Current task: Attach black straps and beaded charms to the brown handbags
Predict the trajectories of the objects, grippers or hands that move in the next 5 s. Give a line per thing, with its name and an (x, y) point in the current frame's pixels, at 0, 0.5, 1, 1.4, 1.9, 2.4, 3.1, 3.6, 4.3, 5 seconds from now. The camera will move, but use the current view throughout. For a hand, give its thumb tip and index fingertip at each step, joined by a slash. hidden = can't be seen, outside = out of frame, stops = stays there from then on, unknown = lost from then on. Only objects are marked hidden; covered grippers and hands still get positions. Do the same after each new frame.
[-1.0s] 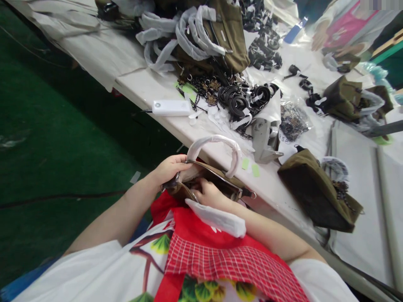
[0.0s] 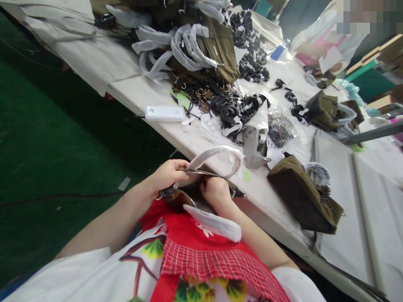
brown handbag with white-wrapped handles: (198, 191) (199, 187) (193, 184) (197, 184) (196, 185) (195, 184) (193, 190) (196, 193) (192, 192) (203, 195)
left hand: (191, 180)/(194, 173) (186, 169)/(186, 166) (178, 163)/(177, 158) (184, 167)/(182, 162) (181, 165)/(180, 161) (183, 166)/(181, 161) (190, 172)/(190, 168) (199, 176)/(196, 172) (193, 180)/(192, 177) (195, 185)/(202, 180)
right hand: (202, 184)/(202, 185) (188, 189)/(188, 190) (215, 181)/(210, 180) (234, 173)/(235, 165) (236, 174)/(234, 170) (241, 169)/(237, 170) (191, 182)/(190, 183) (195, 177)/(192, 181) (185, 193)/(182, 196) (190, 188)/(195, 198)

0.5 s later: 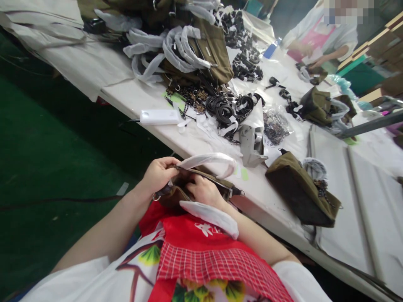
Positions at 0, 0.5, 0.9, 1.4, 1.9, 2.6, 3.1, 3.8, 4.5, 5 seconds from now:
brown handbag with white-wrapped handles: (196, 189) (190, 186) (194, 186) (193, 187) (193, 186) (191, 192) (194, 195) (190, 195) (201, 196) (203, 211)
left hand: (182, 172)/(183, 169) (174, 166)/(172, 161) (180, 169)/(178, 164) (178, 168)/(176, 164) (179, 169)/(177, 164) (187, 175)/(187, 170) (195, 178)/(193, 174) (190, 182)/(189, 179) (192, 188)/(199, 182) (188, 199)/(189, 206)
right hand: (186, 192)/(186, 192) (212, 181)/(207, 181) (231, 172)/(232, 164) (233, 173)/(231, 170) (238, 168)/(235, 169) (189, 184)/(187, 185) (193, 179)/(190, 183) (183, 195)/(180, 198) (187, 190)/(193, 200) (207, 187)/(203, 176)

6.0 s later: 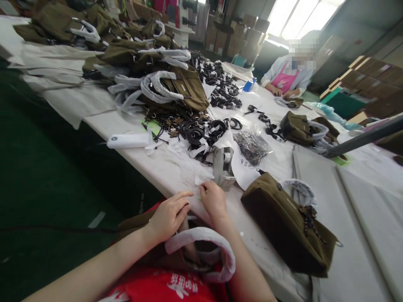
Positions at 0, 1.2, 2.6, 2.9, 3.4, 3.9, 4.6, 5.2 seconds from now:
brown handbag with white-wrapped handles: (179, 242) (164, 237) (162, 227) (159, 223) (155, 224) (152, 221) (150, 222) (148, 219)
left hand: (190, 205)/(192, 211) (179, 204)/(184, 208) (177, 197)/(183, 202) (175, 196)/(180, 201) (172, 193)/(171, 200) (162, 180)/(160, 187) (181, 168)/(176, 175) (193, 147)/(199, 144)
right hand: (202, 188)/(200, 189) (194, 209)/(189, 215) (184, 207)/(179, 218) (183, 203)/(179, 213) (175, 202)/(175, 214) (181, 202)/(181, 207) (175, 197)/(173, 196) (182, 193)/(178, 202)

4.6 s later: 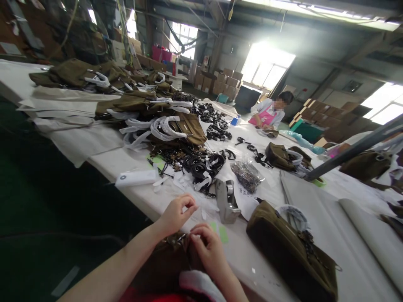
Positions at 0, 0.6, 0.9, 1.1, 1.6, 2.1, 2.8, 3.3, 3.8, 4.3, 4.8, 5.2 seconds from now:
brown handbag with white-wrapped handles: (171, 268) (172, 265) (171, 266) (171, 265) (168, 265) (171, 265) (168, 265) (168, 262) (169, 261) (167, 262) (168, 259) (170, 260)
coiled black strap: hidden hidden (199, 175) (185, 169) (192, 198) (191, 194) (189, 195) (189, 194) (188, 195) (188, 196) stops
left hand: (198, 205)/(194, 213) (202, 182)/(206, 178) (195, 179)/(199, 174) (185, 175)/(188, 172) (185, 197)/(189, 202) (169, 227)/(167, 221) (173, 225)/(173, 222) (171, 216)/(169, 219) (172, 215)/(170, 214) (180, 225)/(185, 219) (187, 220)/(183, 224) (191, 228)/(189, 232)
right hand: (193, 236)/(190, 235) (201, 232)/(195, 241) (199, 235)/(194, 244) (201, 234)/(195, 243) (199, 229)/(195, 237) (184, 232)/(180, 239) (180, 232)/(175, 240) (181, 230)/(176, 237) (181, 228)/(179, 225) (183, 215)/(180, 220) (185, 235)/(190, 222) (193, 233)/(191, 233)

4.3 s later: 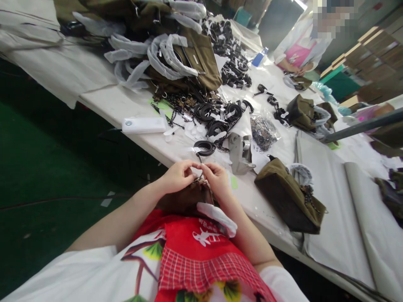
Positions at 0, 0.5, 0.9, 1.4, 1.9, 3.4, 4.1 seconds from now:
brown handbag with white-wrapped handles: (188, 201) (190, 200) (191, 201) (192, 202) (194, 205) (200, 205) (190, 211)
coiled black strap: (204, 148) (206, 150) (205, 151) (205, 151) (204, 152) (223, 151) (206, 198)
left hand: (197, 174)/(201, 169) (205, 171)/(201, 174) (210, 178)/(206, 181) (210, 179)/(207, 183) (211, 178)/(208, 184) (191, 209)/(197, 205) (173, 219)/(186, 220)
right hand: (200, 166)/(197, 170) (206, 184)/(208, 173) (211, 182)/(209, 182) (210, 182)/(207, 183) (211, 180)/(210, 182) (221, 162)/(220, 158) (207, 203)/(207, 207)

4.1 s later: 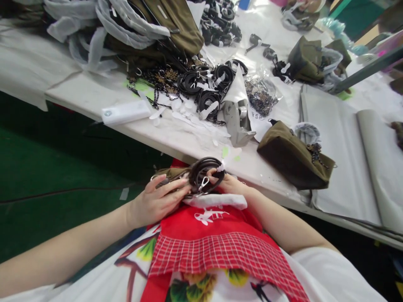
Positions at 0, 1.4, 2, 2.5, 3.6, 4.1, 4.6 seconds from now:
brown handbag with white-wrapped handles: (192, 189) (189, 181) (188, 186) (188, 186) (186, 182) (186, 180) (184, 184)
coiled black strap: (207, 174) (186, 180) hidden hidden hidden hidden hidden
left hand: (176, 198)/(189, 197) (178, 169)/(180, 168) (180, 176)/(180, 170) (172, 180)/(172, 170) (164, 159)/(163, 157) (164, 157)/(166, 154) (161, 168)/(167, 165)
right hand: (208, 178)/(209, 182) (197, 181)/(191, 179) (180, 181)/(179, 182) (181, 178)/(181, 178) (181, 170)/(181, 172) (178, 183)/(171, 179) unknown

